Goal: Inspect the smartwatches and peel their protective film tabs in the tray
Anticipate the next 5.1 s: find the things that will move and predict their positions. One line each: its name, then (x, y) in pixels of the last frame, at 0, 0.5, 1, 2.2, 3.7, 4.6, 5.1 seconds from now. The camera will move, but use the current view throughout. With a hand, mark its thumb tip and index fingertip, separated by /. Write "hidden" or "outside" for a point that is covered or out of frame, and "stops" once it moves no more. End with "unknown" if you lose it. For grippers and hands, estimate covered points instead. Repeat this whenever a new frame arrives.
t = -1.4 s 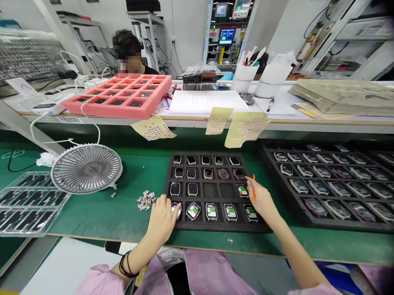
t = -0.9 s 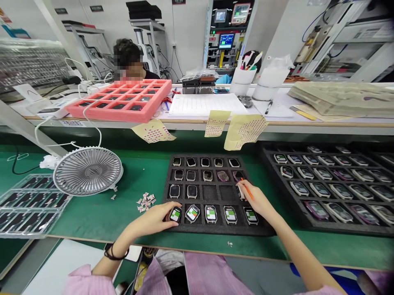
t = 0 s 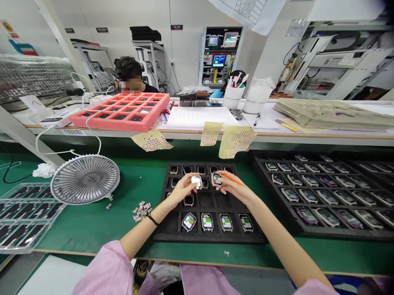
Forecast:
orange stick tool: (231, 178) (225, 181) stops
silver smartwatch body: (217, 179) (212, 183) stops
right hand: (220, 179)/(216, 174) (214, 177)/(211, 178) (214, 182)/(211, 177) (213, 180)/(211, 178) (210, 186)/(209, 177) (213, 179)/(211, 179) (211, 184)/(210, 178)

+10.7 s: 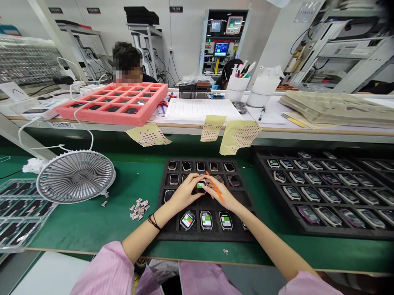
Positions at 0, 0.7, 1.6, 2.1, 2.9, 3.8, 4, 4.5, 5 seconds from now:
orange stick tool: (215, 185) (221, 189) (220, 190) (231, 188) (229, 188) (227, 187) (234, 183) (225, 188) (244, 205)
silver smartwatch body: (199, 187) (200, 191) (199, 191) (196, 185) (196, 185) (196, 186) (197, 186) (196, 189) (202, 201)
silver smartwatch body: (205, 185) (206, 191) (206, 190) (201, 183) (201, 183) (201, 185) (204, 184) (205, 188) (212, 199)
left hand: (203, 192)/(206, 178) (205, 197)/(207, 184) (202, 195)/(208, 181) (199, 190)/(200, 176) (196, 190)/(200, 176) (197, 192)/(202, 178) (199, 192)/(202, 178) (209, 197)/(206, 179) (220, 214)/(214, 191)
right hand: (204, 187)/(200, 176) (207, 192)/(199, 184) (205, 189)/(199, 180) (225, 177)/(216, 188) (223, 177)/(215, 189) (219, 177)/(212, 189) (226, 174)/(218, 186) (209, 187)/(221, 189) (223, 198)/(237, 206)

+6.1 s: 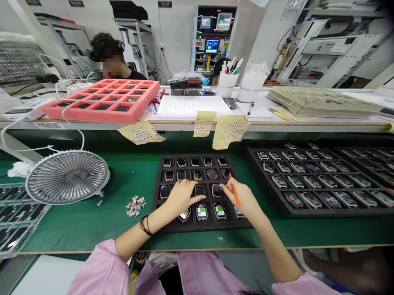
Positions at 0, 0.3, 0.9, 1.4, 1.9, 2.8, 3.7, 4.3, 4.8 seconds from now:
orange stick tool: (234, 190) (213, 210) (207, 213) (225, 175) (215, 167) stops
silver smartwatch body: (184, 214) (186, 211) (186, 215) (190, 179) (190, 175) stops
silver smartwatch body: (201, 211) (201, 211) (200, 213) (211, 175) (204, 169) stops
left hand: (204, 197)/(198, 186) (189, 210)/(186, 205) (194, 225)/(192, 208) (196, 189)/(193, 174) (193, 174)/(192, 169) (194, 176)/(192, 171) (192, 175)/(192, 170) (193, 175)/(191, 168) (191, 172)/(192, 170)
right hand: (220, 185)/(230, 192) (202, 204)/(208, 213) (200, 206)/(193, 208) (213, 172)/(207, 169) (203, 167)/(200, 164) stops

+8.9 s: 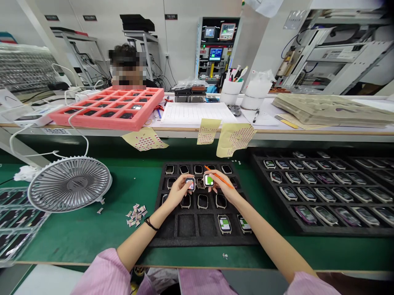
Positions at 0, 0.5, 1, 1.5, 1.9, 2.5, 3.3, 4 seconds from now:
right hand: (210, 175)/(205, 175) (206, 182)/(205, 175) (208, 180)/(204, 172) (206, 182)/(203, 172) (207, 180)/(205, 173) (207, 179)/(204, 171) stops

